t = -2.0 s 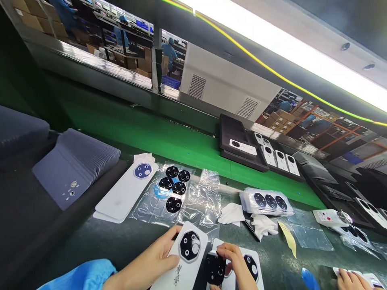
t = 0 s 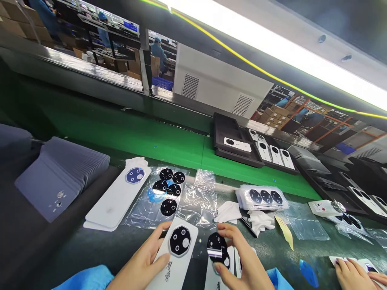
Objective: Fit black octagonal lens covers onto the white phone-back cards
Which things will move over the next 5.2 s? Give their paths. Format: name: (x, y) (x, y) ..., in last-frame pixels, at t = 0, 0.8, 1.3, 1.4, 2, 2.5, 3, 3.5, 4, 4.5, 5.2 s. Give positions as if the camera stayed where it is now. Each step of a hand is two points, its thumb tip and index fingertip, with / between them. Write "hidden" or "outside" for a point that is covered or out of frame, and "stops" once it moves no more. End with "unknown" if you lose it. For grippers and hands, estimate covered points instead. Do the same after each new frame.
white phone-back card: (172, 258) (167, 258) (167, 259) (167, 259) (166, 260) (168, 264) (167, 263) (161, 265) (159, 267) (156, 268) (154, 269)
black octagonal lens cover: (217, 247) (198, 199) stops
left hand: (179, 249)/(175, 220) (171, 248)/(167, 220) (170, 247)/(168, 221) (170, 246)/(168, 219) (171, 248)/(168, 218) (169, 254)/(168, 227) (168, 252)/(167, 220) (169, 243)/(169, 221) (168, 236)/(168, 234) (168, 237)/(167, 237) (170, 238)/(168, 236)
right hand: (219, 262)/(214, 234) (195, 206)/(196, 192) (196, 205)/(197, 190) (198, 205)/(197, 191) (195, 222)/(188, 220) (261, 209)/(257, 206) (217, 180)/(217, 177) (214, 188)/(218, 191) (196, 250)/(208, 256) (199, 252)/(197, 254) (186, 245)/(181, 247)

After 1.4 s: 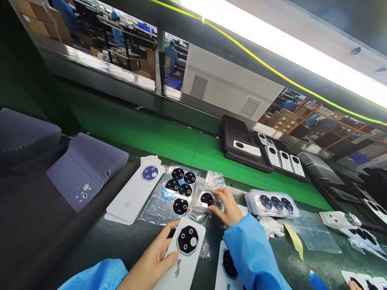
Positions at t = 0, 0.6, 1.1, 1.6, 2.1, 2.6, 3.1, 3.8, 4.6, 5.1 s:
white phone-back card: (182, 257) (182, 258) (183, 262) (182, 261) (178, 263) (176, 264) (174, 264) (173, 266) (170, 267) (170, 269)
left hand: (187, 245)/(180, 219) (188, 247)/(181, 217) (186, 252)/(180, 226) (185, 250)/(180, 219) (187, 242)/(182, 221) (186, 235)/(183, 233) (186, 236)/(182, 236) (188, 238)/(184, 235) (181, 242)/(183, 233) (182, 242)/(183, 235)
right hand: (208, 206)/(208, 192) (207, 224)/(199, 221) (274, 216)/(268, 213) (226, 183)/(226, 180) (225, 191)/(228, 195) (212, 251)/(222, 258) (213, 253)/(211, 255) (202, 245)/(197, 247) (189, 240)/(180, 243) (189, 239)/(182, 242)

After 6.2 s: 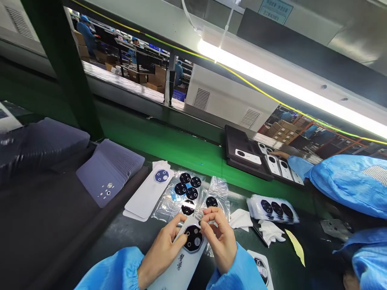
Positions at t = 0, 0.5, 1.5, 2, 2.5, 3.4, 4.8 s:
black octagonal lens cover: (212, 203) (212, 203) (212, 203) (212, 203) (212, 203) (211, 202) (218, 255)
left hand: (190, 233)/(190, 227) (191, 227)/(190, 232) (194, 225)/(189, 232) (192, 224)/(188, 232) (190, 225)/(188, 230) (185, 223)/(188, 221) (194, 227)/(194, 226)
right hand: (203, 220)/(200, 225) (216, 216)/(205, 218) (233, 193)/(233, 196) (230, 192)/(231, 188) unknown

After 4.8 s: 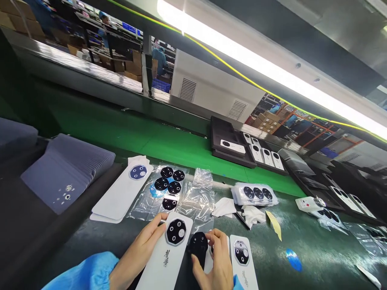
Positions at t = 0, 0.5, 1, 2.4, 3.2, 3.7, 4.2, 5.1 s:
black octagonal lens cover: (198, 245) (197, 246) (197, 247) (194, 248) (194, 247) (193, 245) (196, 245) (193, 235)
right hand: (198, 252)/(203, 237) (197, 256)/(201, 240) (200, 254)/(201, 239) (201, 258)/(201, 242) (201, 259)/(201, 243) (201, 256)/(201, 241) (200, 253)/(201, 240) (203, 243)/(202, 230)

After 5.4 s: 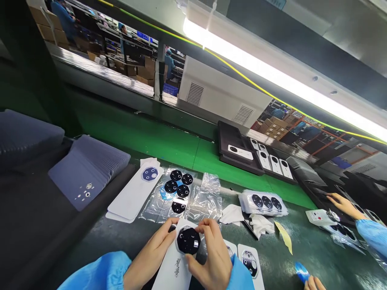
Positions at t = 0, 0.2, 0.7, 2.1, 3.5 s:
white phone-back card: (178, 259) (178, 258) (177, 258) (173, 260) (175, 271)
black octagonal lens cover: (189, 240) (187, 239) (186, 239) (183, 239) (185, 248)
left hand: (179, 228)/(183, 220) (177, 229)/(183, 220) (177, 228)/(183, 220) (181, 228)/(181, 219) (191, 261)/(185, 232)
right hand: (196, 255)/(194, 234) (193, 251)/(190, 232) (192, 249)/(189, 232) (181, 253)/(185, 234) (195, 261)/(189, 252)

